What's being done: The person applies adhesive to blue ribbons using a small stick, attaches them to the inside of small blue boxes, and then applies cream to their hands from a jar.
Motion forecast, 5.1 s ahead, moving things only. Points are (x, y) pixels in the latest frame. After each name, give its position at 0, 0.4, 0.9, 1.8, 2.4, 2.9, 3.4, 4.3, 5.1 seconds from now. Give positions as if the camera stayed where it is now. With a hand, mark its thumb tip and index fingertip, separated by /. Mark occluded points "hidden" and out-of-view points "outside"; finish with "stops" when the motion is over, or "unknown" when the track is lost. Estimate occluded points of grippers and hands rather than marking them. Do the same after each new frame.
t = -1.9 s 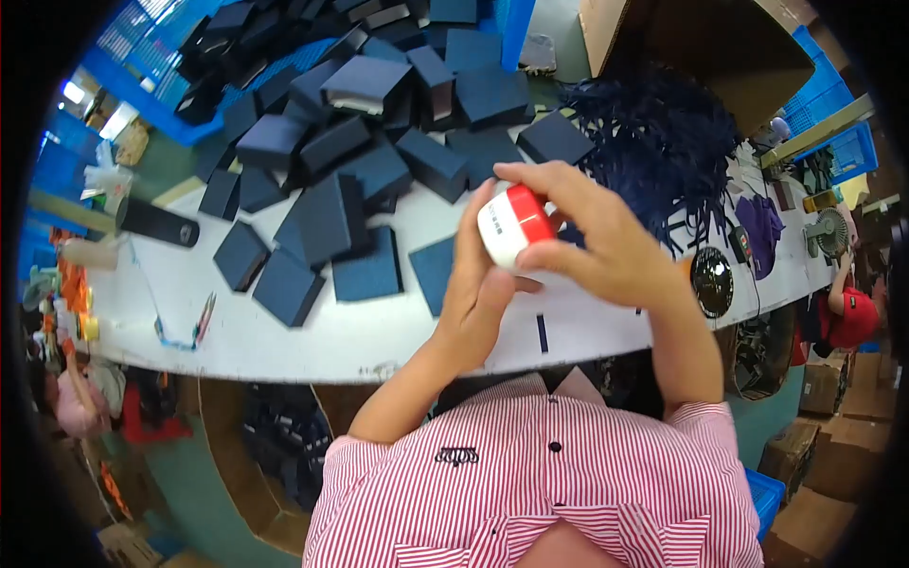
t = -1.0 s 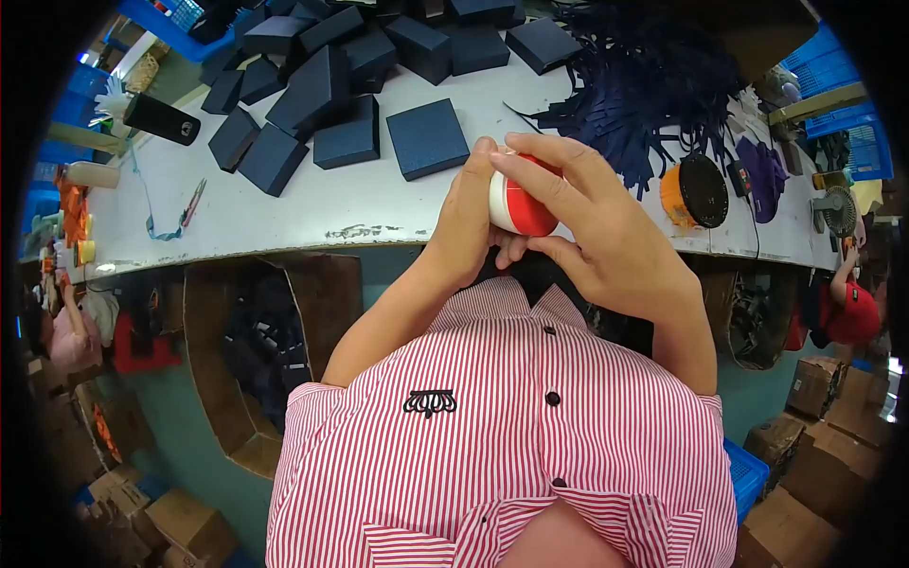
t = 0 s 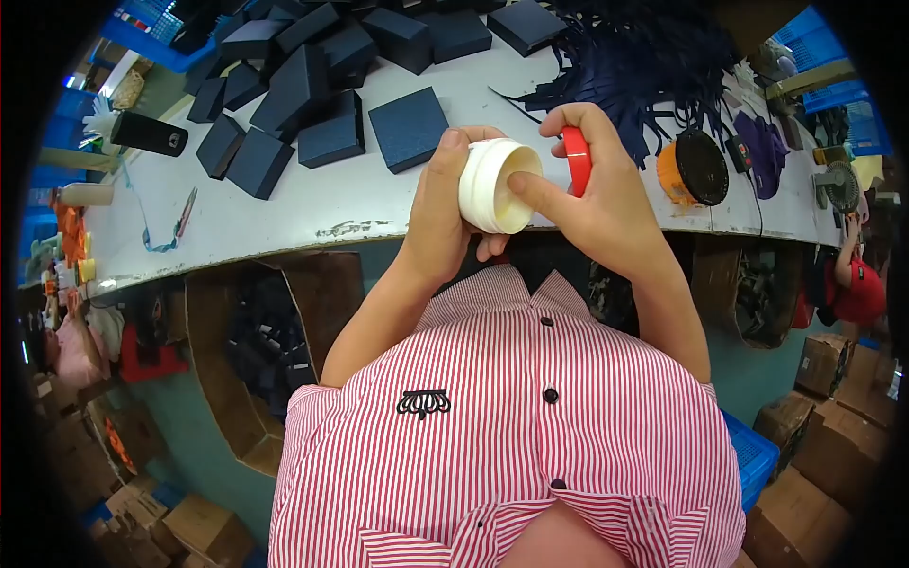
white cream jar: (497, 186) (486, 177) (494, 179) (491, 189) (490, 194) (487, 192) (502, 180) (516, 217) (509, 222)
red jar lid: (577, 160) (600, 143) (597, 143) (593, 162) (590, 165) (598, 166) (577, 149) (592, 154) (570, 142)
left hand: (443, 125)/(507, 145) (427, 120)/(504, 138) (431, 126)/(505, 140) (427, 127)/(499, 145) (425, 130)/(502, 149) (417, 130)/(498, 145) (440, 131)/(504, 143) (478, 158)/(544, 153) (474, 181)/(529, 139)
right hand: (520, 184)/(551, 133) (578, 148)/(571, 94) (667, 111)/(583, 78) (608, 142)/(568, 104) (596, 159)/(568, 99) (645, 129)/(578, 108) (679, 102)/(550, 88) (682, 108)/(563, 98) (579, 145)/(623, 71)

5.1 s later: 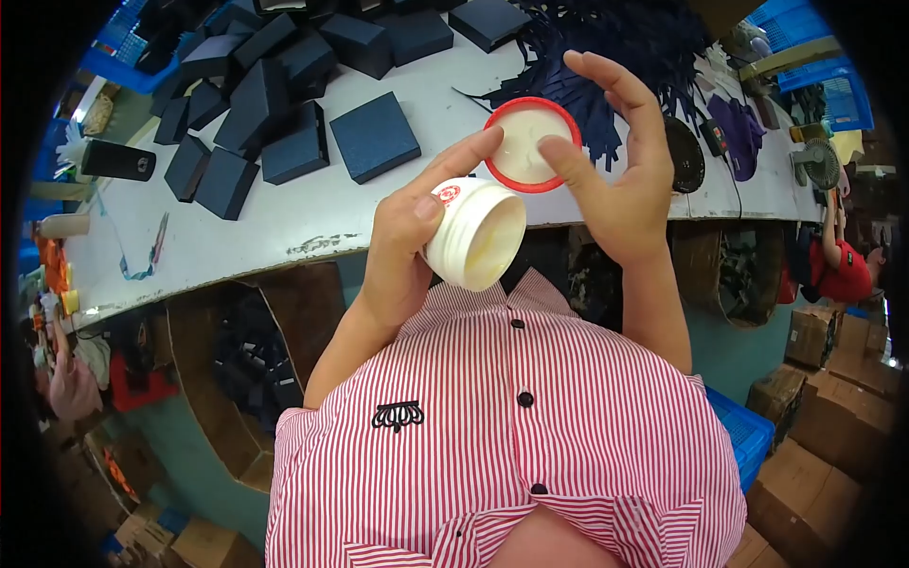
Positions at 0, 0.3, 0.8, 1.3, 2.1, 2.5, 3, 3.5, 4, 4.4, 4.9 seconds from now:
white cream jar: (473, 234) (477, 236) (476, 236) (467, 228) (449, 198) (437, 187) (425, 189) (449, 229) (445, 219) (451, 219) (419, 210)
red jar lid: (533, 145) (530, 146) (521, 145) (526, 151) (579, 142) (525, 150) (559, 141) (531, 136) (494, 127) (495, 126) (471, 125)
left hand: (430, 197)/(491, 143) (429, 204)/(490, 144) (425, 205)/(485, 138) (416, 189)/(476, 130) (373, 166)/(451, 104) (407, 192)/(395, 93) (341, 163)/(443, 102) (371, 189)/(482, 129) (380, 190)/(459, 121) (387, 185)/(437, 122) (339, 180)/(420, 109)
right hand: (544, 146)/(588, 64) (546, 143)/(591, 57) (543, 142)/(552, 54) (649, 121)/(573, 66) (596, 141)/(583, 58) (476, 170)/(521, 32) (589, 141)/(551, 45) (616, 93)/(494, 64) (518, 122)/(535, 50) (514, 121)/(527, 43) (532, 203)/(519, 26)

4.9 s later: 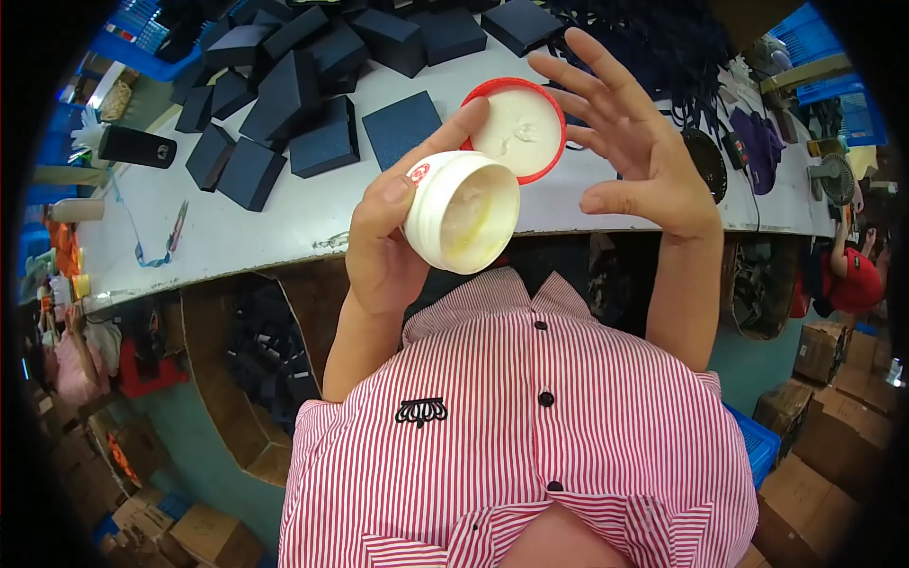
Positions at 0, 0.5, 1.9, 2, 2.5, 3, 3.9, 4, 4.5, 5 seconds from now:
white cream jar: (460, 212) (463, 190) (514, 133) (513, 122) outside outside stops
red jar lid: (514, 131) (600, 112) (542, 123) (541, 113) outside outside stops
left hand: (394, 178)/(468, 111) (401, 159)/(470, 94) (512, 128)/(513, 87) (523, 128)/(505, 79) (517, 89)/(502, 50) (522, 91)/(521, 58) (534, 205)/(539, 173) (540, 226)/(546, 193) (569, 285)/(578, 272) (581, 283)/(591, 279)
right hand: (578, 213)/(569, 38) (610, 180)/(599, 28) (538, 101)/(517, 61) (555, 75)/(522, 56) outside outside (671, 113)/(658, 142) (676, 141)/(652, 159) (701, 269)/(694, 270) (721, 281)/(715, 272)

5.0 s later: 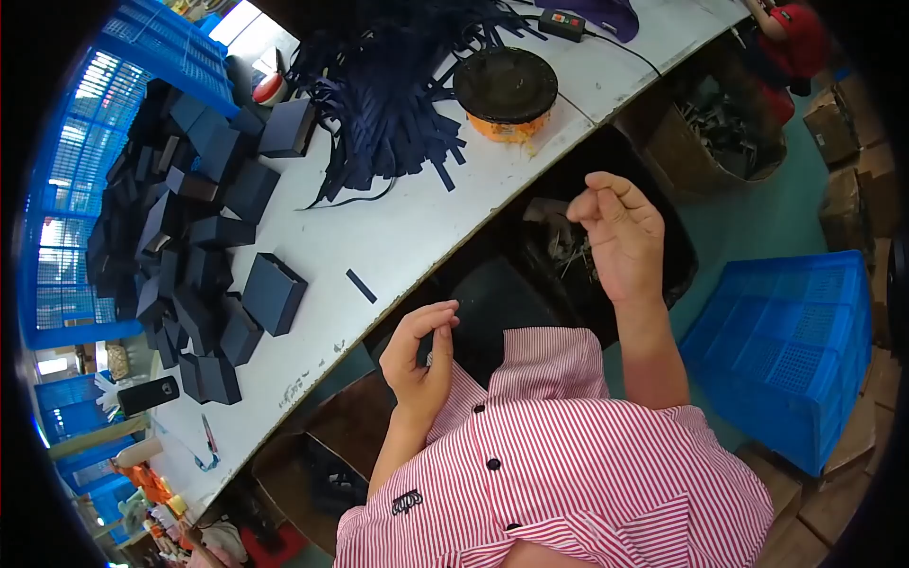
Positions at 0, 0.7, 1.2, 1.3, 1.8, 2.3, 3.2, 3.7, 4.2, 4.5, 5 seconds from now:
small translucent stick: hidden hidden hidden hidden hidden hidden hidden outside outside outside (553, 23)
left hand: (443, 323)/(448, 313) (473, 287)/(483, 279) (438, 306)/(445, 298) (431, 302)/(438, 294) (422, 266)/(428, 256) (449, 239)/(447, 214) (464, 239)/(452, 210) stops
right hand: (603, 185)/(585, 183) (633, 191)/(631, 218) (567, 192)/(560, 192) (580, 200)/(574, 206) (635, 179)/(625, 186) (657, 44)/(646, 49) outside outside outside outside (587, 22)/(577, 14)

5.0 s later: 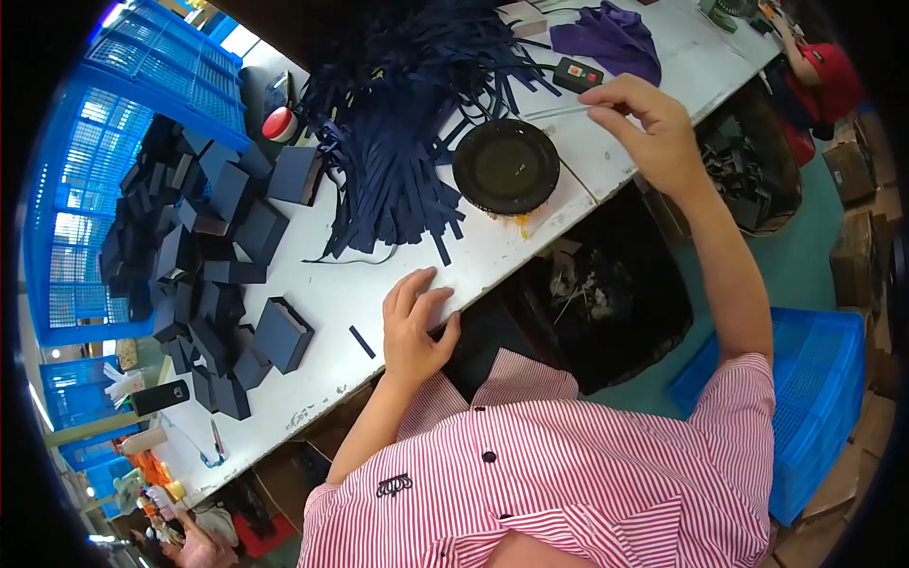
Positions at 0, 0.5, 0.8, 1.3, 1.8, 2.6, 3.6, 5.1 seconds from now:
small translucent stick: (560, 111) (539, 142) (512, 176) (486, 196) (495, 185) (550, 178) (515, 193) (508, 194)
right hand: (597, 111)/(588, 100) (567, 136)/(570, 126) (543, 169)/(540, 157) (513, 198)/(507, 185) (514, 177)/(510, 166) (579, 172)/(576, 161) (540, 181)/(537, 176) (524, 182)/(528, 173)

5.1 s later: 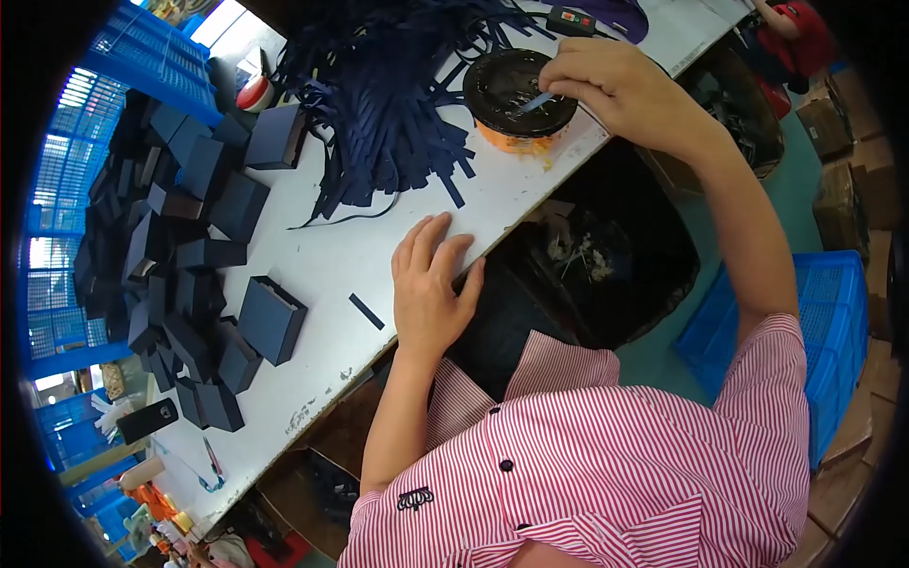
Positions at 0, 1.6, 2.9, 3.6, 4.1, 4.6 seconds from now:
small translucent stick: (540, 101) (585, 76) (565, 70) (534, 90) (543, 52) (553, 82)
right hand: (558, 85)/(558, 79) (611, 62)/(605, 56) (591, 55)/(585, 50) (554, 73)/(551, 68) (567, 35)/(566, 32) (568, 64)/(565, 58)

